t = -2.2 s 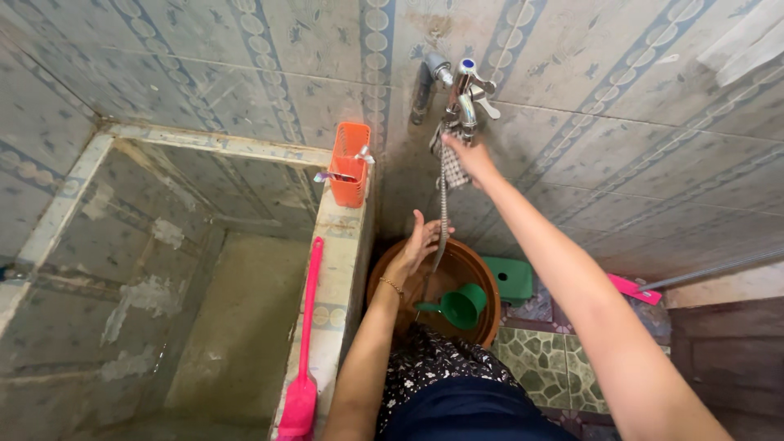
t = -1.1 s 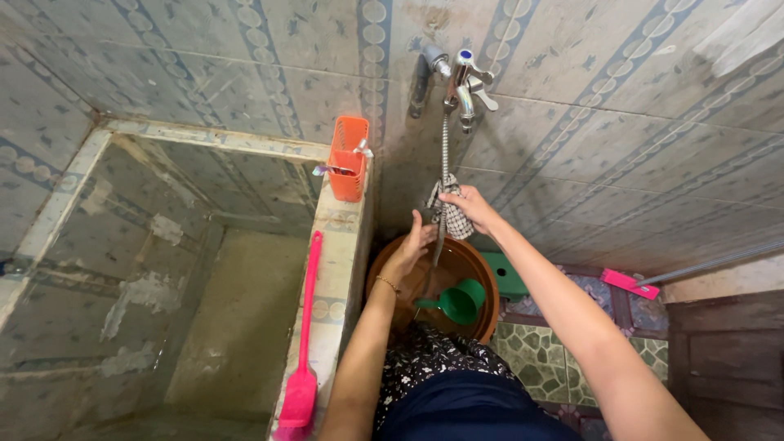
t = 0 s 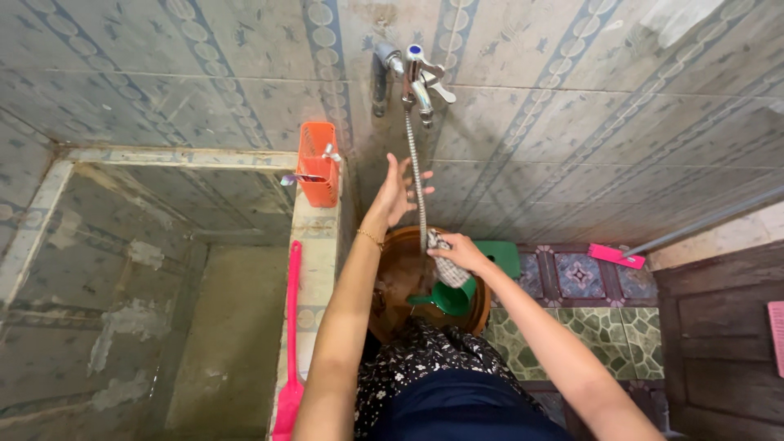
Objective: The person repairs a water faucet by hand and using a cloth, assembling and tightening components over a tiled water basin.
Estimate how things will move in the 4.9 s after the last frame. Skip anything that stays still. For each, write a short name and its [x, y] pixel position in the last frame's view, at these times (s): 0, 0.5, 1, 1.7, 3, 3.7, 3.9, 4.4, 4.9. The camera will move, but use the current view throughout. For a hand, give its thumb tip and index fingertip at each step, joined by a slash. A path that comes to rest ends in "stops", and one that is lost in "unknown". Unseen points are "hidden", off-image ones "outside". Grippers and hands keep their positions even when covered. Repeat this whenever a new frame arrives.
black and white checkered cloth: [446, 261] [409, 155] [399, 180] [406, 157] [404, 144] [416, 111] [402, 89] [402, 86] [422, 131]
flexible metal hose: [420, 202] [414, 202] [410, 200] [410, 201] [410, 200] [408, 196] [406, 196] [409, 194] [397, 207]
left hand: [388, 156]/[413, 158] [379, 178]/[411, 178] [369, 195]/[412, 197] [371, 196]/[413, 196] [372, 194]/[413, 193] [371, 196]/[408, 194] [370, 196]/[407, 194] [376, 194]/[408, 193] [367, 191]/[390, 192]
right hand: [431, 253]/[433, 250] [423, 169]/[418, 140] [424, 196]/[403, 185] [431, 174]/[405, 168] [422, 167]/[398, 153] [418, 136]/[409, 115] [398, 116]/[395, 101] [402, 114]/[399, 94] [446, 160]/[425, 131]

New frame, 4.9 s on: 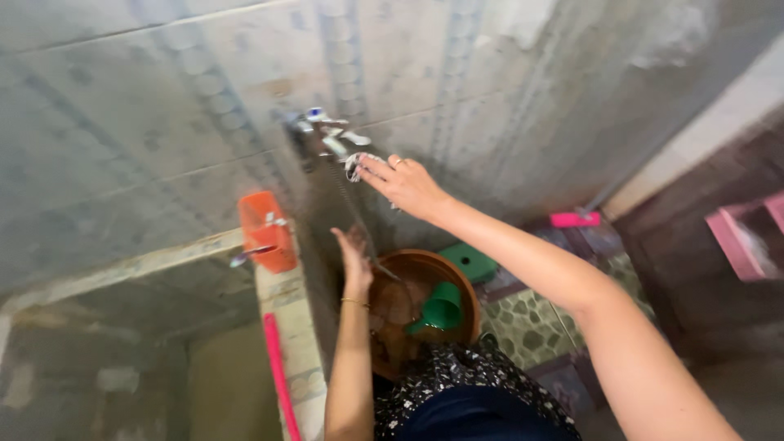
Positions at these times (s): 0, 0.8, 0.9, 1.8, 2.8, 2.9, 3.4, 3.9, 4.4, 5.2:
black and white checkered cloth: [359, 167] [518, 227] [530, 224] [597, 236] [520, 222] [497, 224] [294, 183] [330, 161] [319, 153] [307, 129]
flexible metal hose: [365, 239] [286, 252] stops
left hand: [333, 233]/[357, 225] [516, 215]/[513, 210] [537, 212]/[535, 206] [608, 222]/[604, 204] [529, 227]/[527, 203] [502, 233]/[499, 208] [302, 184]/[281, 181] [349, 199]/[332, 159] [341, 193]/[322, 153] [314, 164]/[314, 128]
right hand: [390, 184]/[361, 166] [523, 237]/[536, 207] [538, 232]/[551, 215] [599, 236]/[607, 226] [521, 236]/[521, 226] [500, 236]/[495, 227] [389, 181]/[380, 143] [365, 173]/[355, 141] stops

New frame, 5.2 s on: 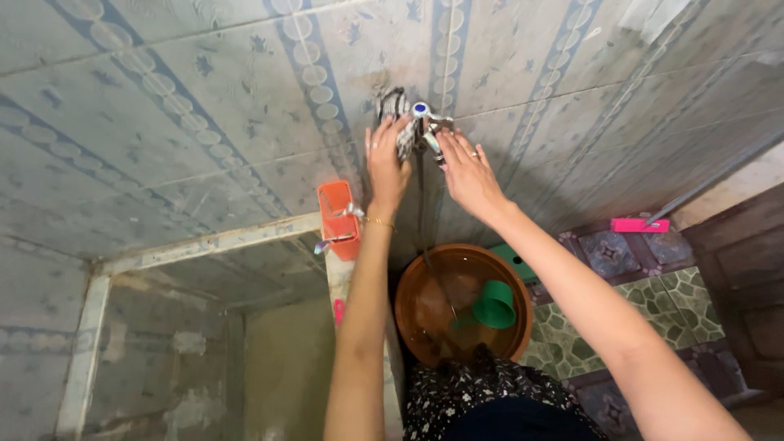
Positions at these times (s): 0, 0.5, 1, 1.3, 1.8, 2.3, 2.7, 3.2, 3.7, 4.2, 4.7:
black and white checkered cloth: [397, 119] [400, 118] [411, 165] [391, 111] [405, 155] [410, 164] [404, 149] [395, 149] [409, 174] [411, 169] [407, 159]
left hand: [398, 155]/[405, 119] [401, 152]/[405, 115] [422, 197]/[418, 163] [404, 147]/[397, 115] [412, 184]/[405, 150] [421, 190]/[412, 154] [417, 168]/[409, 132] [407, 167]/[395, 134] [414, 195]/[404, 163] [425, 196]/[415, 162] [427, 183]/[418, 151]

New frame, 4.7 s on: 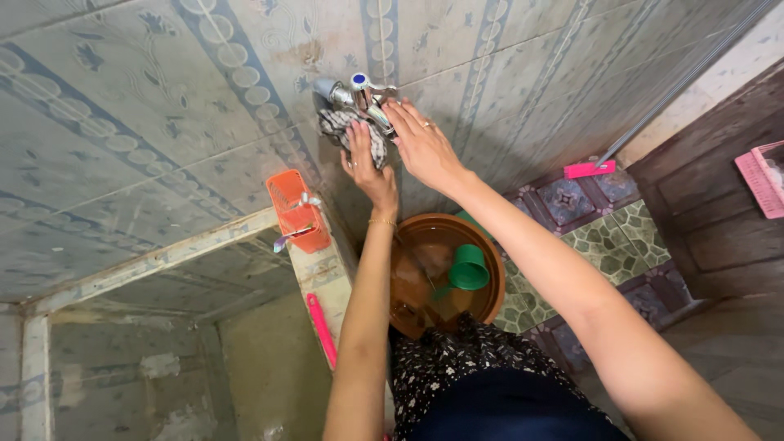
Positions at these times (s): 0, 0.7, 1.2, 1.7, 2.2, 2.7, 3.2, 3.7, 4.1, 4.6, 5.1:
black and white checkered cloth: [353, 132] [347, 129] [351, 115] [339, 107] [319, 154] [316, 97] [350, 123] [362, 135] [339, 111] [340, 109] [392, 160]
left hand: [379, 156]/[363, 122] [374, 152]/[347, 124] [389, 146]/[355, 117] [363, 129]/[335, 103] [344, 178]/[319, 147] [321, 107]/[306, 94] [361, 129]/[343, 115] [364, 149]/[351, 129] [357, 126]/[340, 96] [355, 119]/[335, 88] [397, 164]/[385, 148]
right hand: [399, 140]/[387, 103] [392, 139]/[384, 101] [392, 140]/[381, 103] [385, 138]/[373, 103] [395, 145]/[371, 105] [402, 152]/[384, 103] [398, 147]/[383, 95] [398, 148]/[384, 95] [402, 147]/[388, 96] [401, 148]/[386, 98] [411, 181]/[405, 131]

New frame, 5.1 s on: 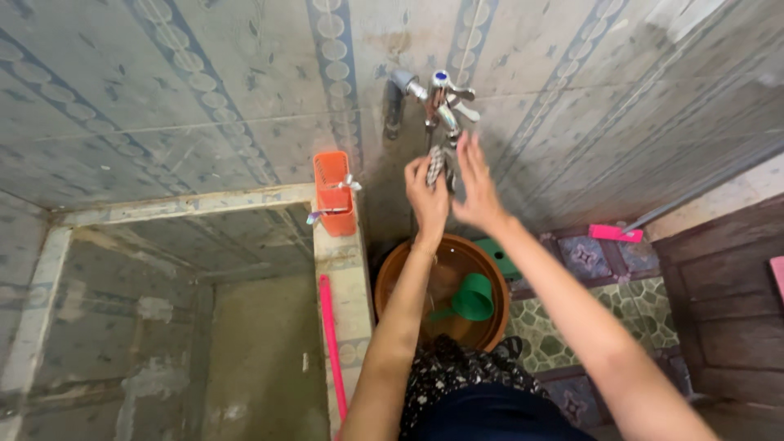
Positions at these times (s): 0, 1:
black and white checkered cloth: [437, 168] [475, 153]
left hand: [441, 173]/[434, 155] [452, 160]/[424, 116]
right hand: [451, 191]/[463, 141] [490, 154]/[474, 124]

